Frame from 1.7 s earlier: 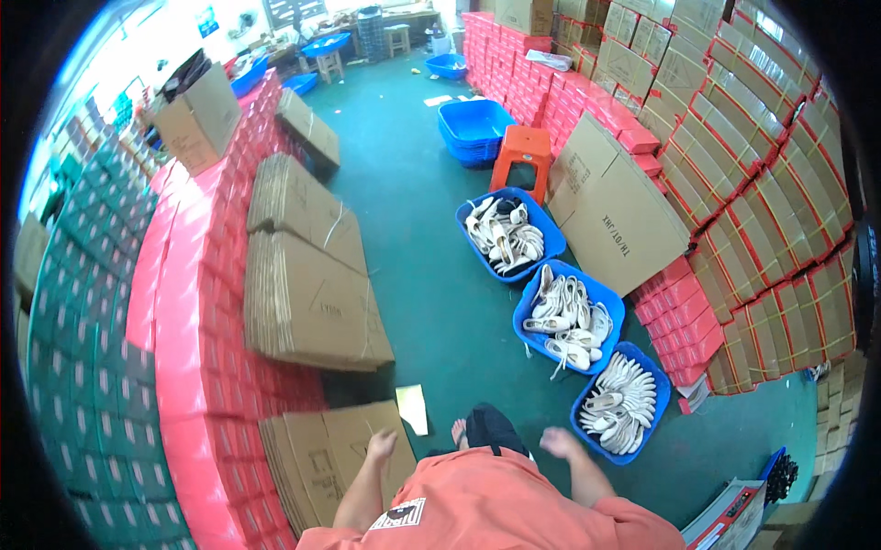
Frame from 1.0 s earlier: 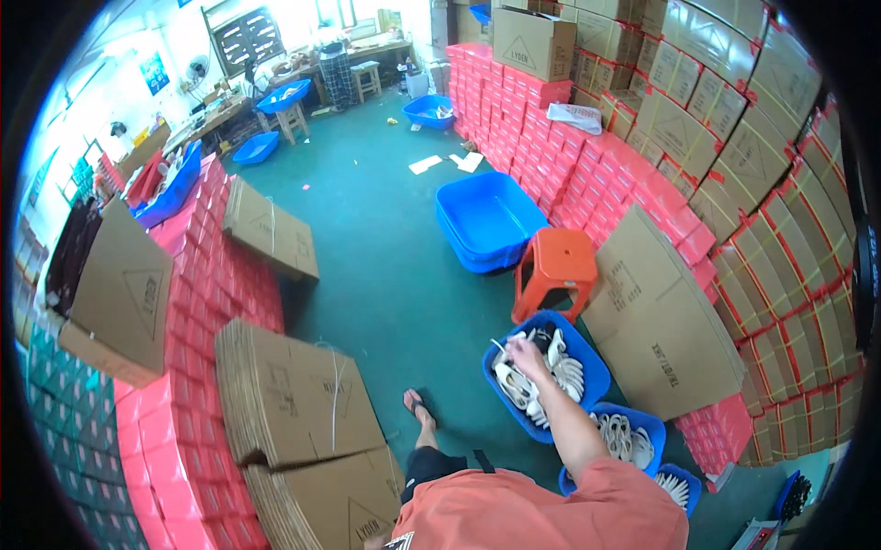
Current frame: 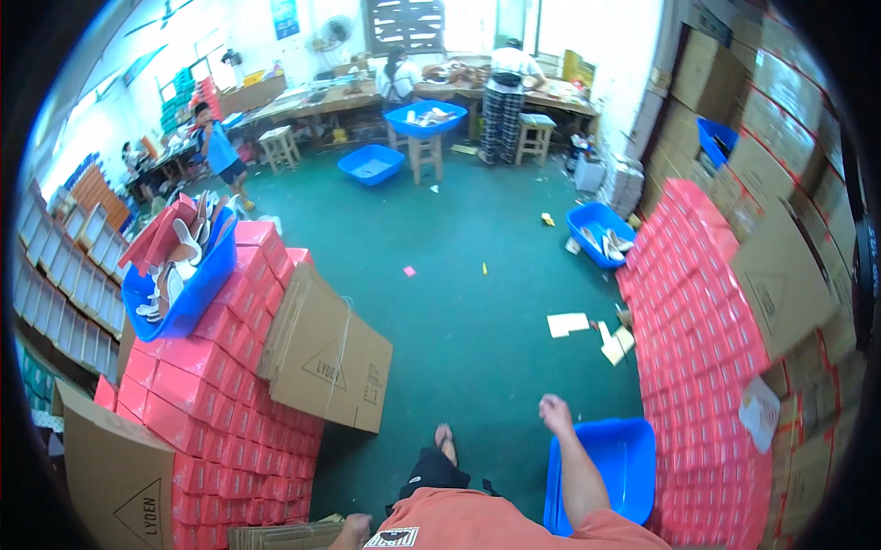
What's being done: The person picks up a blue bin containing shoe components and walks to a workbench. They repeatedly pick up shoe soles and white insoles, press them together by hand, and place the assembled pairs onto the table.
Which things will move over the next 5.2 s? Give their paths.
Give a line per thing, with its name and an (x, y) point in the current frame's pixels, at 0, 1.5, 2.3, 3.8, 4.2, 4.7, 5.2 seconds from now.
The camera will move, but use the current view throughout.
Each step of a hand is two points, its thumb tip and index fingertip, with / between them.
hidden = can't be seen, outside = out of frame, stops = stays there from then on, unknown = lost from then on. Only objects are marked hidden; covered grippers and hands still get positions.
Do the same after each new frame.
blue plastic bin of insoles: (425, 118) (425, 118) (417, 115) (399, 108) (394, 112) (392, 110) (392, 102)
bunch of brown and white insoles: hidden (424, 122) (424, 122) (409, 120) (403, 127) (398, 124) (401, 119)
left hand: (373, 516)/(373, 520) (364, 207)/(365, 213) (371, 167)/(371, 171) (405, 125)/(401, 132) (405, 126)/(403, 133) (413, 119)/(410, 125) (419, 114)/(417, 117)
right hand: (542, 403)/(540, 398) (427, 161)/(432, 167) (426, 145)/(432, 147) (412, 107)/(418, 110) (407, 119)/(413, 119) (403, 117)/(403, 122) (405, 112)/(405, 115)

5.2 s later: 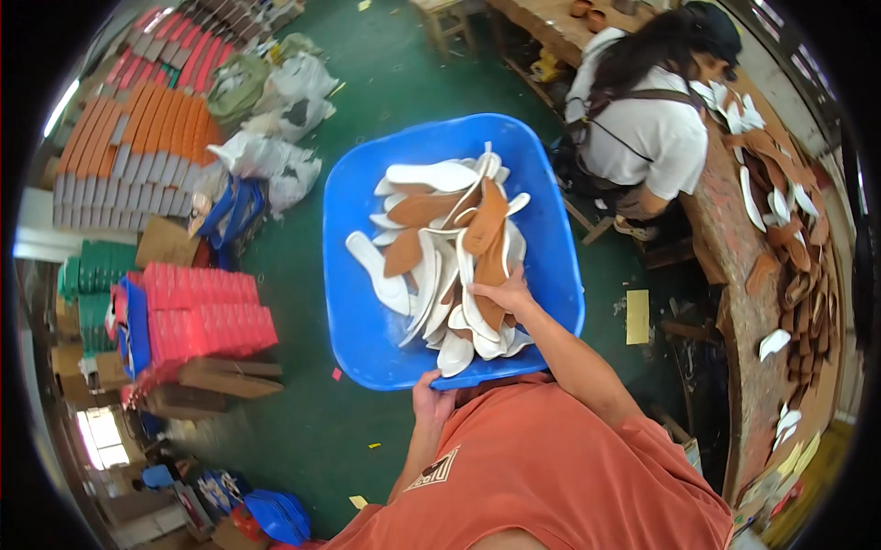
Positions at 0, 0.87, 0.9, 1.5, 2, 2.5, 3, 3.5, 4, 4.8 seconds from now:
blue plastic bin of insoles: (452, 252) (461, 259) (466, 261) (509, 293) (486, 303) (410, 368) (418, 404) (416, 381) (416, 381) hidden
wooden stool: (542, 287) (542, 287) (542, 287) (542, 287) (542, 287) (542, 287) (542, 287) (538, 302) (604, 326) (662, 303)
bunch of brown and white insoles: (482, 275) (579, 312) (589, 316) (756, 301) (791, 326) stops
left hand: (437, 369)/(440, 360) (460, 365)/(464, 354) (464, 369)/(470, 359) (533, 394)/(535, 387) (513, 414)/(511, 404) (461, 440)/(464, 435) (447, 432)/(448, 429) (448, 393)/(461, 393) (549, 414)/(532, 409) (637, 305)/(638, 299)
right hand: (472, 294)/(519, 264) (588, 316)/(577, 299) (595, 321)/(582, 301) (770, 327)/(766, 299) (807, 343)/(813, 364) (701, 343)/(707, 327) (572, 325)/(580, 328) (564, 294)/(563, 297) (636, 331)/(632, 328) (689, 355)/(684, 357)

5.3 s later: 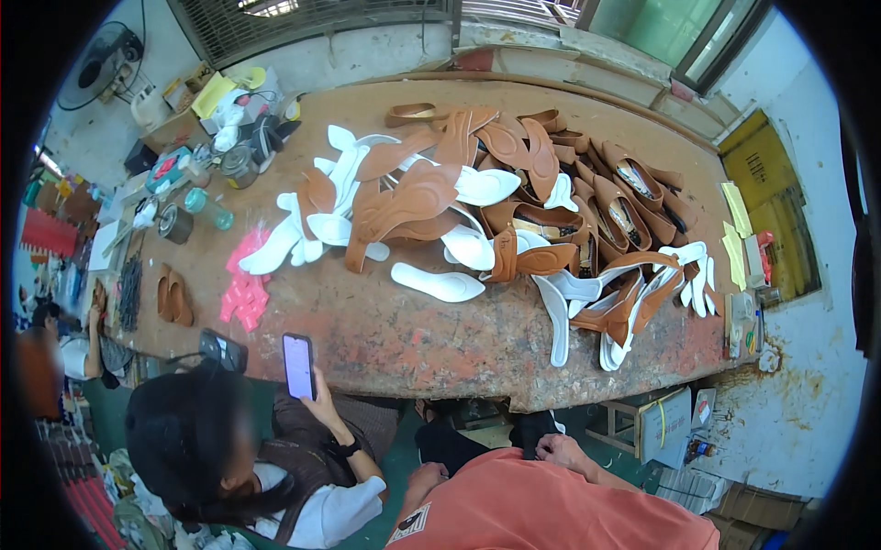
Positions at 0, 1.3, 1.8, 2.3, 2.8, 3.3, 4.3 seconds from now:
mixed pile of insoles and brown shoes: (406, 192) (418, 218) (417, 230) (361, 216) (350, 207) stops
pile of brown flat shoes: (626, 199) (626, 199) (626, 199) (626, 199) (626, 199) (618, 224) (539, 216)
left hand: (449, 478)/(445, 473) (477, 277)/(475, 275) (484, 268)/(476, 268) (317, 235)/(304, 227) (255, 183)/(240, 176) (650, 165)/(646, 161) (483, 136)/(483, 117)
right hand: (535, 455)/(538, 452) (566, 134)/(571, 140) (563, 161)/(563, 161) (432, 176)/(440, 178) (687, 180)/(691, 178) (668, 223)/(667, 224) (691, 254)/(707, 268)

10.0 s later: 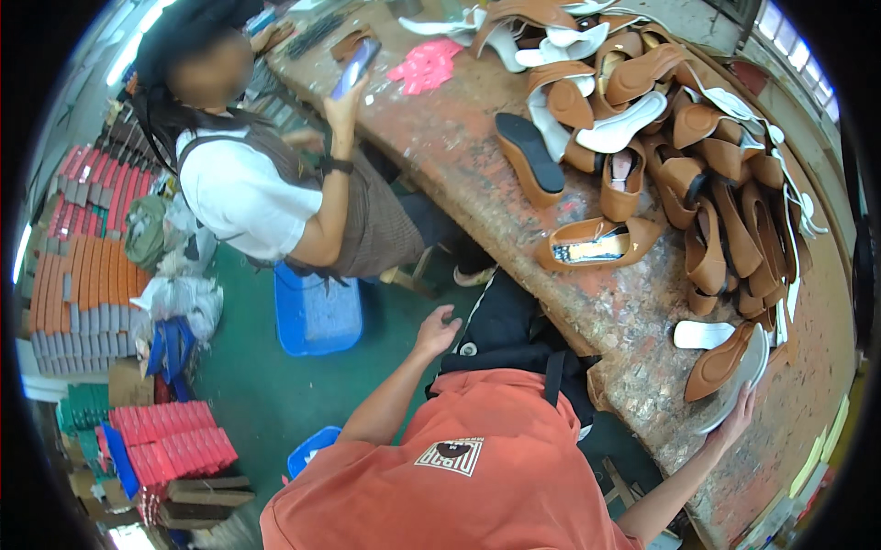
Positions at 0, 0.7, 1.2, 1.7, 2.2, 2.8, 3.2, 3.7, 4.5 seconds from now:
brown flat shoe: (597, 245) (597, 245) (597, 245) (597, 245) (581, 244) (601, 274) (596, 274) (601, 286) (609, 277)
brown insole with white underside: (736, 381) (744, 410) (725, 412) (698, 348) (637, 318) (592, 279) (585, 284) (606, 280) (606, 274)
left hand: (459, 321)/(451, 308) (460, 383)/(460, 390) (435, 338)/(432, 347) (538, 264)/(543, 231) (519, 260)/(520, 247) (535, 269)/(556, 234) (535, 269)/(559, 236) (534, 286)/(548, 270) (544, 296)/(600, 285)
right hand: (747, 384)/(753, 378) (748, 409)/(742, 409) (736, 403)/(721, 408) (709, 348)/(712, 333) (616, 324)/(649, 328) (578, 290)/(570, 265) (567, 286)/(557, 268) (635, 300)/(632, 301) (596, 308)/(614, 284)

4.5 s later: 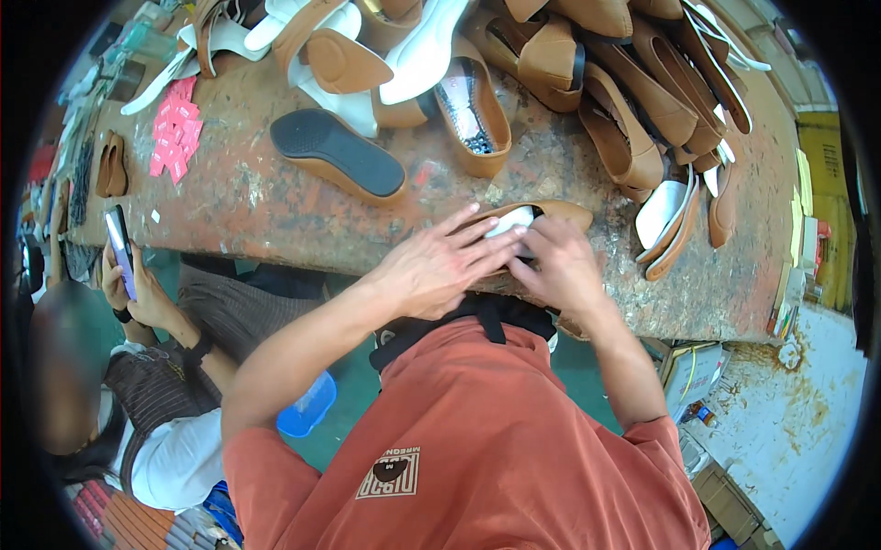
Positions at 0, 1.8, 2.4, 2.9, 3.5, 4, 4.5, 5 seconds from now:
brown flat shoe: (520, 231) (232, 144) (220, 177) stops
brown insole with white underside: (516, 231) (231, 144) (216, 179) stops
brown flat shoe with black sole: (339, 157) (339, 157) (277, 144) (267, 172) stops
brown flat shoe: (622, 133) (622, 133) (622, 133) (617, 129) (511, 236) (498, 236) (501, 236) (515, 232)
brown insole with white underside: (674, 234) (697, 233) (573, 250) (612, 267) (530, 241) (489, 246) (510, 236) (526, 258)
left hand: (463, 292)/(516, 247) (272, 174)/(234, 176) (322, 178)/(295, 147) (648, 188)/(618, 172) (439, 283)/(443, 233) (436, 278)/(429, 227) (434, 284)/(436, 255) (489, 236)/(511, 222)
right hand: (524, 259)/(528, 225) (691, 235)/(687, 232) (583, 245)/(573, 239) (594, 276)/(624, 274) (536, 258)/(533, 245) (478, 259)/(454, 251) (557, 230)/(560, 213) (520, 258)/(523, 254)

